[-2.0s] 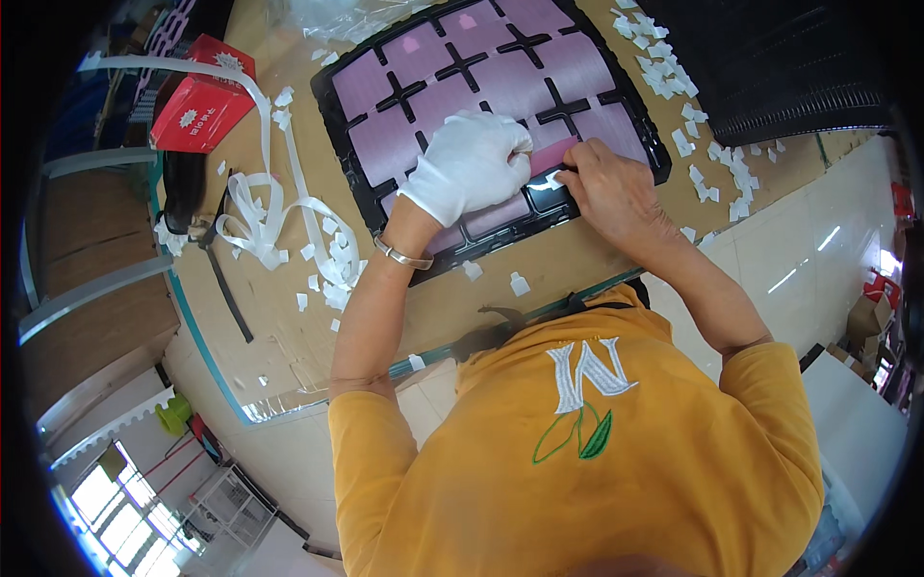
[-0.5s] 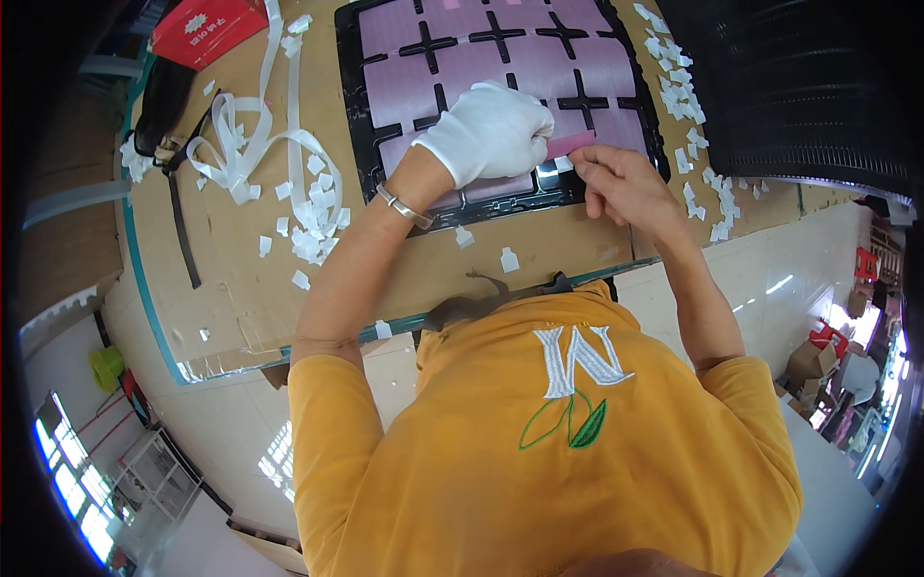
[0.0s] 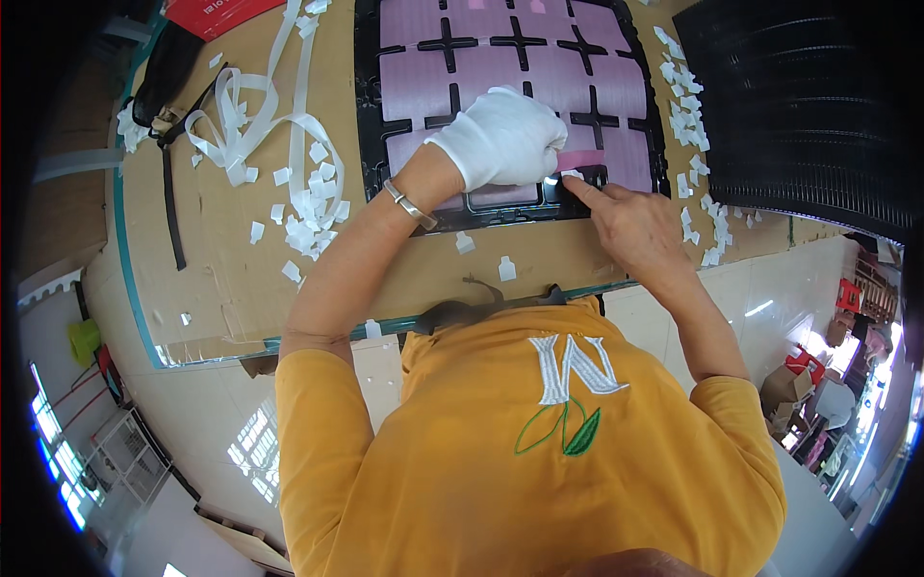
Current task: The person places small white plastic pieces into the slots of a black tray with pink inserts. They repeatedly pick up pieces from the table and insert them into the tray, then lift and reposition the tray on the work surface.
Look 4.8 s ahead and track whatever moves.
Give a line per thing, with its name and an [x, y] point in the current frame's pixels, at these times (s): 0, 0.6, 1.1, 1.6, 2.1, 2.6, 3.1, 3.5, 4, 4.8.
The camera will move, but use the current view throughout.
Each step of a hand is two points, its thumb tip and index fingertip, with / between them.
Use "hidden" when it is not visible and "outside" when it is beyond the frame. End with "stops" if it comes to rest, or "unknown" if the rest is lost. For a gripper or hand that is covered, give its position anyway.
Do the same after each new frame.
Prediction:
pink foam insert sheet: [513, 79] [515, 75] [497, 88] [495, 79] [492, 82] [511, 90] [527, 108] stops
small white plastic tab: [572, 176] [576, 177] [558, 153] [563, 187] [569, 226] [579, 268] [585, 299] [589, 319] [641, 277] [630, 237]
left hand: [541, 151]/[535, 150] [547, 158]/[547, 152] [572, 182]/[562, 180] [561, 170]/[552, 165] [563, 237]/[554, 230] [540, 195]/[537, 183] [547, 199]/[559, 184] [565, 217]/[579, 203] [594, 252]/[597, 229] [550, 194]/[553, 187]
right hand: [601, 205]/[579, 177] [600, 182]/[608, 162] [571, 151]/[576, 145] [571, 145]/[571, 141] [576, 151]/[577, 147] [615, 174]/[613, 167] [653, 302]/[648, 300] [600, 323]/[596, 310] [642, 291]/[640, 294] [637, 249]/[637, 250]

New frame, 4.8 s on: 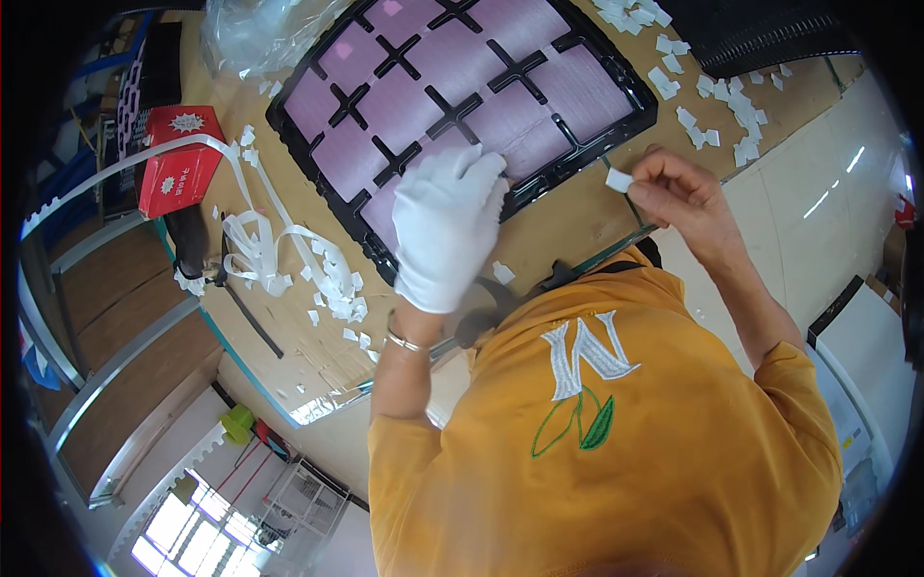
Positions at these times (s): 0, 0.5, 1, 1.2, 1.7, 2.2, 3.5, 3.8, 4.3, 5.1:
pink foam insert sheet: [448, 108] [448, 108] [446, 106] [448, 96] [440, 92] [440, 91] [439, 93] [437, 89] [440, 87] [432, 86]
small white plastic tab: [619, 180] [628, 167] [611, 153] [558, 156] [529, 147] [532, 142] [536, 139] [529, 146] [521, 137] [530, 146]
left hand: [504, 185]/[500, 178] [505, 187]/[508, 181] [501, 156]/[500, 148] [487, 144]/[485, 137] [494, 142]/[491, 134] stops
right hand: [631, 192]/[634, 192] [640, 179]/[644, 182] [626, 168]/[628, 160] [594, 161]/[587, 152] [576, 155]/[555, 141] [574, 162]/[532, 145] [584, 147]/[557, 134] [575, 144]/[558, 137] [553, 138]/[539, 135] [539, 127]/[533, 104]

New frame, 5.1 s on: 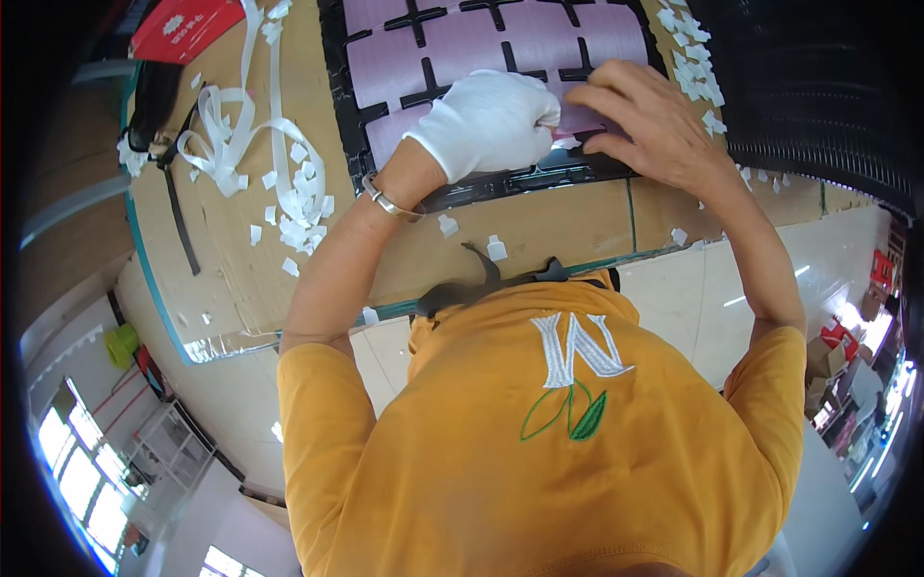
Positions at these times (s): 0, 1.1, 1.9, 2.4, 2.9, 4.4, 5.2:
pink foam insert sheet: [495, 49] [482, 74] [484, 55] [483, 54] [481, 54] [499, 83] [504, 87]
left hand: [538, 128]/[537, 122] [524, 165]/[551, 140] [554, 145]/[540, 138] [554, 143]/[544, 137] [549, 140]/[536, 132] [534, 222]/[553, 196] [437, 19]/outside
right hand: [589, 130]/[595, 109] [556, 117]/[563, 115] [554, 108]/[560, 105] [554, 112]/[560, 107] [555, 110]/[562, 108] [623, 199]/[616, 188] outside

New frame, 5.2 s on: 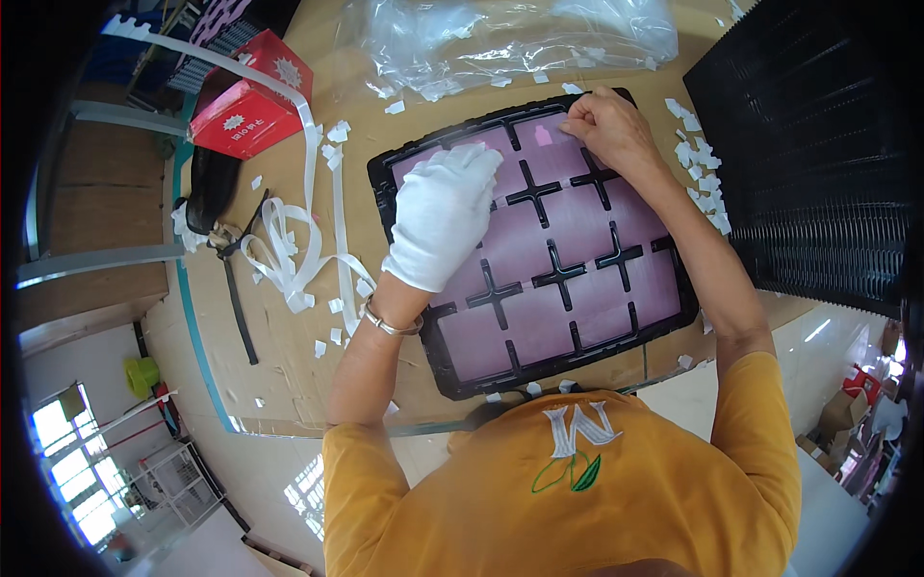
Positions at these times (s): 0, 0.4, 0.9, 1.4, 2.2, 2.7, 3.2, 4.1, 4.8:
left hand: [486, 180]/[495, 158] [521, 174]/[514, 156] [516, 159]/[507, 139] [530, 143]/[523, 116] [534, 167]/[534, 162] stops
right hand: [565, 125]/[580, 121] [561, 125]/[561, 109] [561, 125]/[567, 115] [566, 130]/[570, 126] [544, 139]/[554, 126] [549, 132]/[547, 122] stops

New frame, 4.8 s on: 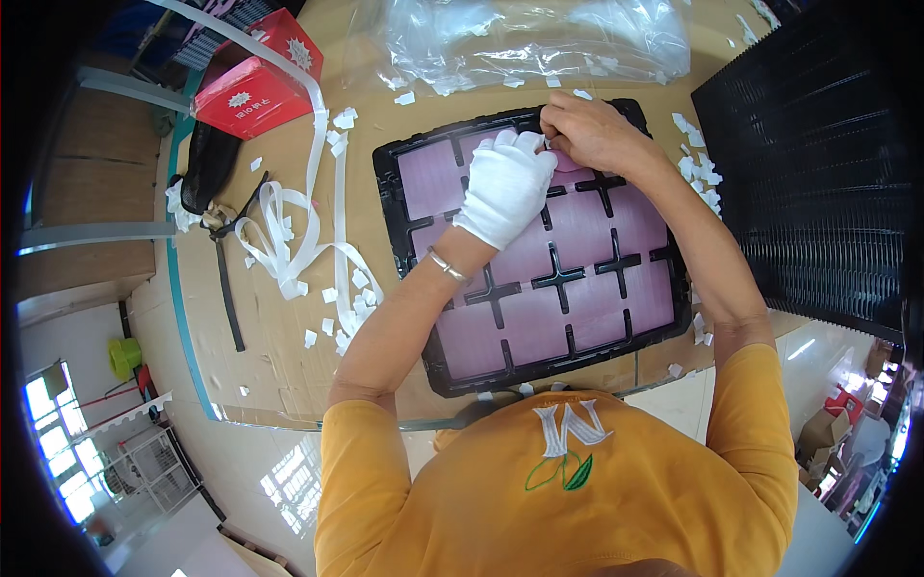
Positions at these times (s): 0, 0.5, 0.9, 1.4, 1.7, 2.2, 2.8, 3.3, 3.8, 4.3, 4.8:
small white plastic tab: [549, 143] [549, 144] [550, 144] [550, 141] [550, 141] [550, 142] [549, 141] [552, 139] [543, 140] [572, 138] hidden
left hand: [543, 171]/[543, 165] [543, 170]/[541, 165] [543, 170]/[542, 164] [543, 169]/[542, 164] [543, 170]/[541, 164] [541, 170]/[541, 163] [542, 170]/[543, 163] [542, 170]/[543, 162] [543, 169]/[542, 162] [542, 169]/[542, 161] [529, 129]/[525, 121]
right hand: [556, 139]/[551, 127] [554, 134]/[557, 128] [552, 130]/[556, 127] [557, 131]/[557, 127] [563, 134]/[561, 126] [555, 129]/[557, 124] [561, 129]/[556, 128] [559, 129]/[563, 125] [552, 127]/[551, 125] [592, 127]/[592, 126] [643, 87]/[637, 61]

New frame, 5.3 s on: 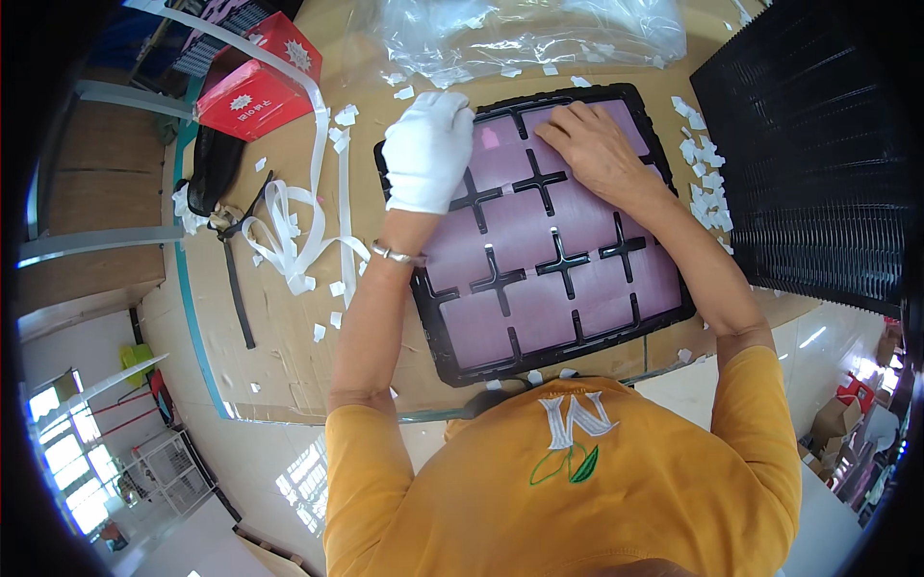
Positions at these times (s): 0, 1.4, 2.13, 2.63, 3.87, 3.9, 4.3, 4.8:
left hand: [465, 110]/[460, 100] [476, 144]/[470, 131] [482, 170]/[481, 163] stops
right hand: [560, 145]/[546, 131] [513, 130]/[514, 126] [497, 127]/[501, 119] [489, 108]/[495, 105] [503, 122]/[498, 119] [502, 122]/[497, 119] [494, 115]/[497, 114] [494, 117]/[494, 114]

